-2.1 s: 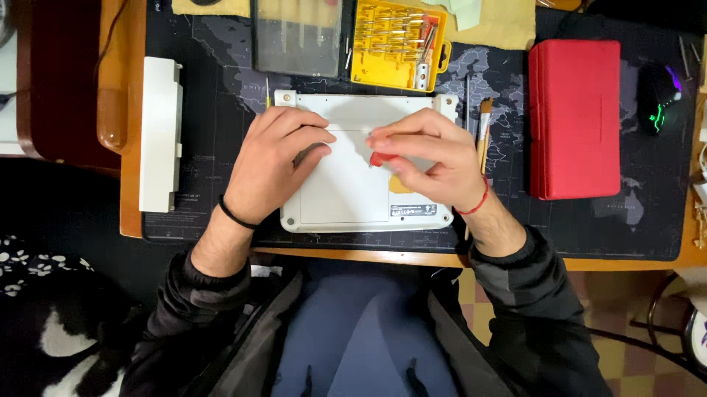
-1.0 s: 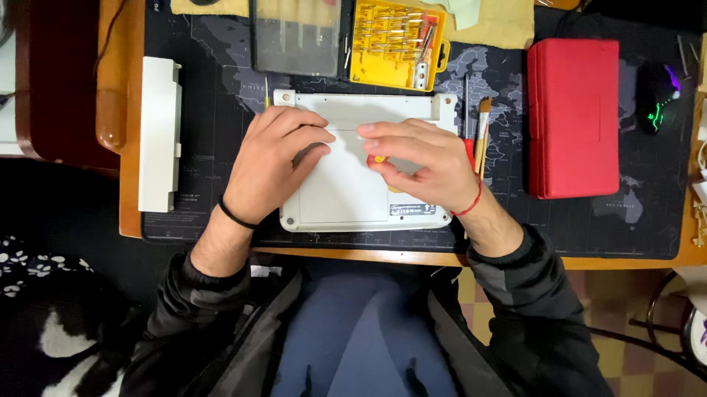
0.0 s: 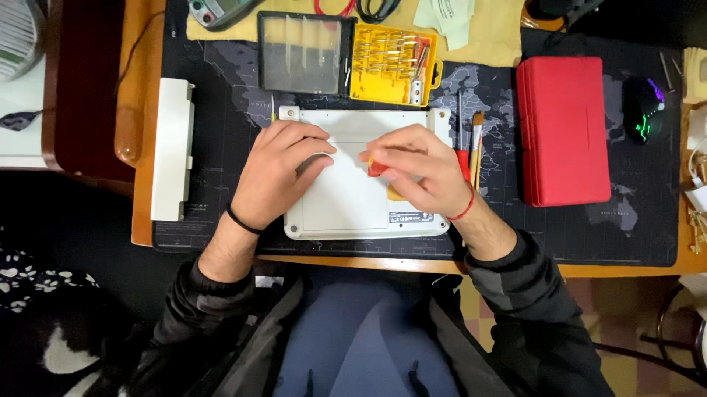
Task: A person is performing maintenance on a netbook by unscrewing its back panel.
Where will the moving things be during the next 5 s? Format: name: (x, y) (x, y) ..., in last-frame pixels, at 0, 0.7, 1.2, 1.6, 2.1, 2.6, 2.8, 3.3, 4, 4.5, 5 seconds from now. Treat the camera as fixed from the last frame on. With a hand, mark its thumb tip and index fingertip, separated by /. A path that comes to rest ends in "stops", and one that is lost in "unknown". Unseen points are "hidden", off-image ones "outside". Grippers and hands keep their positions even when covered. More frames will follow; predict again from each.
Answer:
right hand: (387, 167)/(373, 155) (372, 175)/(378, 143) (376, 177)/(381, 159) (378, 171)/(381, 171) (373, 174)/(378, 153) (379, 170)/(377, 160) (374, 182)/(377, 165) (379, 180)/(377, 165) (385, 166)/(372, 155) (374, 176)/(370, 160) (376, 167)/(374, 147)

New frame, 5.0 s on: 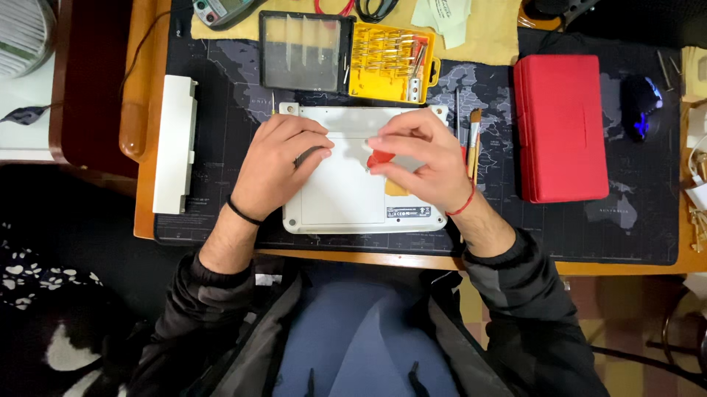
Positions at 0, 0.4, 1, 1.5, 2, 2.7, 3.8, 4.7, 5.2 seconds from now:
right hand: (374, 160)/(372, 140) (369, 164)/(368, 139) (379, 153)/(375, 129) (380, 154)/(373, 132) (375, 172)/(372, 163) (382, 157)/(370, 142) (386, 160)/(368, 147) (384, 154)/(380, 137) (383, 150)/(377, 130)

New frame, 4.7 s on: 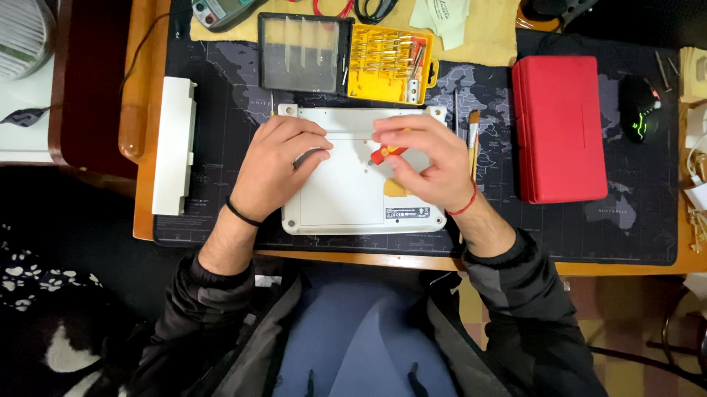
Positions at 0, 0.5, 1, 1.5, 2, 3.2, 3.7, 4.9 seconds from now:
red and yellow screwdriver: (387, 151) (385, 150) (402, 129) (411, 120) (411, 120) (405, 118) (401, 117) (374, 121)
tiny metal screw: (366, 171) (366, 172) (362, 160) (363, 151) hidden hidden hidden hidden
left hand: (324, 149)/(327, 147) (325, 149)/(329, 149) (328, 149)/(333, 146) (363, 162)/(366, 150) (334, 163)/(339, 157) (320, 40)/(330, 48) (323, 88)/(325, 80) (325, 130)/(328, 130)
right hand: (383, 155)/(378, 138) (382, 151)/(375, 131) (408, 125)/(414, 98) (424, 112)/(438, 87) (422, 112)/(437, 89) (415, 113)/(426, 96) (399, 126)/(413, 91) (380, 122)/(371, 98)

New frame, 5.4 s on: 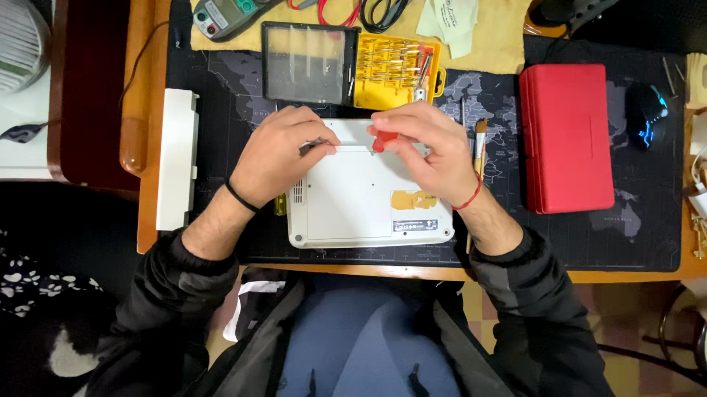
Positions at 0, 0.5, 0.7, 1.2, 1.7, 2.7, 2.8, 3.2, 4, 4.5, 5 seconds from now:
right hand: (385, 138)/(373, 120) (384, 142)/(380, 124) (375, 162)/(381, 128) (381, 144)/(384, 126) (385, 135)/(374, 128) (390, 137)/(381, 117) (395, 136)/(380, 115) (390, 134)/(388, 116) (389, 149)/(401, 126) (390, 142)/(395, 134) (390, 138)/(390, 129)

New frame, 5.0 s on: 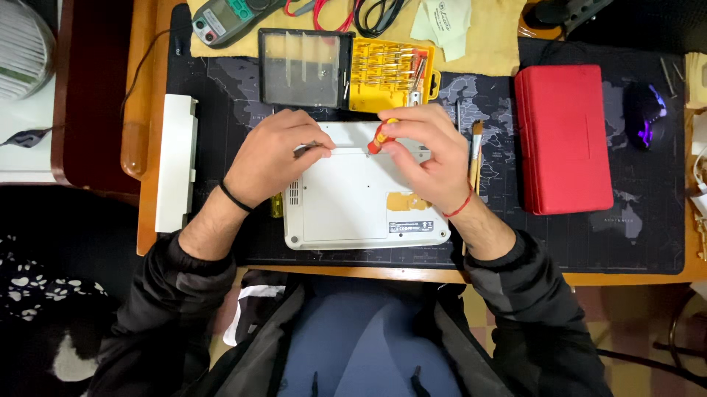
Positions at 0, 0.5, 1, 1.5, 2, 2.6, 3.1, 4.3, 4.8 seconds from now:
red and yellow screwdriver: (380, 138) (380, 140) (381, 137) (386, 138) (386, 138) (387, 139) (383, 145) (380, 142) (390, 127)
right hand: (382, 140)/(382, 130) (389, 139)/(376, 133) (395, 134)/(384, 120) (373, 153)/(393, 133) (391, 141)/(388, 125) (381, 142)/(397, 136) (379, 146)/(383, 133) (380, 147)/(378, 132) (398, 131)/(400, 103)

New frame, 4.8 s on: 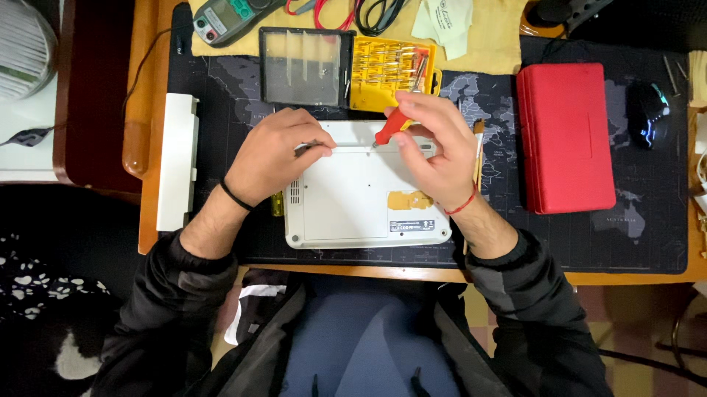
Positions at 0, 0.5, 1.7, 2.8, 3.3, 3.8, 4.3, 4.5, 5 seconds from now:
red and yellow screwdriver: (392, 126) (395, 123) (408, 115) (407, 118) (421, 107) (456, 124) (454, 129) (455, 131) (449, 141)
left hand: (331, 143)/(334, 145) (330, 144)/(333, 145) (336, 126)/(339, 125) (331, 47)/(326, 57) (329, 61)/(331, 75) (383, 157)/(385, 151) (377, 158)/(381, 148) stops
right hand: (400, 130)/(403, 102) (400, 127)/(407, 100) (414, 118)/(439, 90) (410, 122)/(430, 96) (425, 111)/(449, 80) (457, 128)/(465, 94) (455, 136)/(464, 106) (457, 137)/(459, 114) (442, 141)/(445, 128)

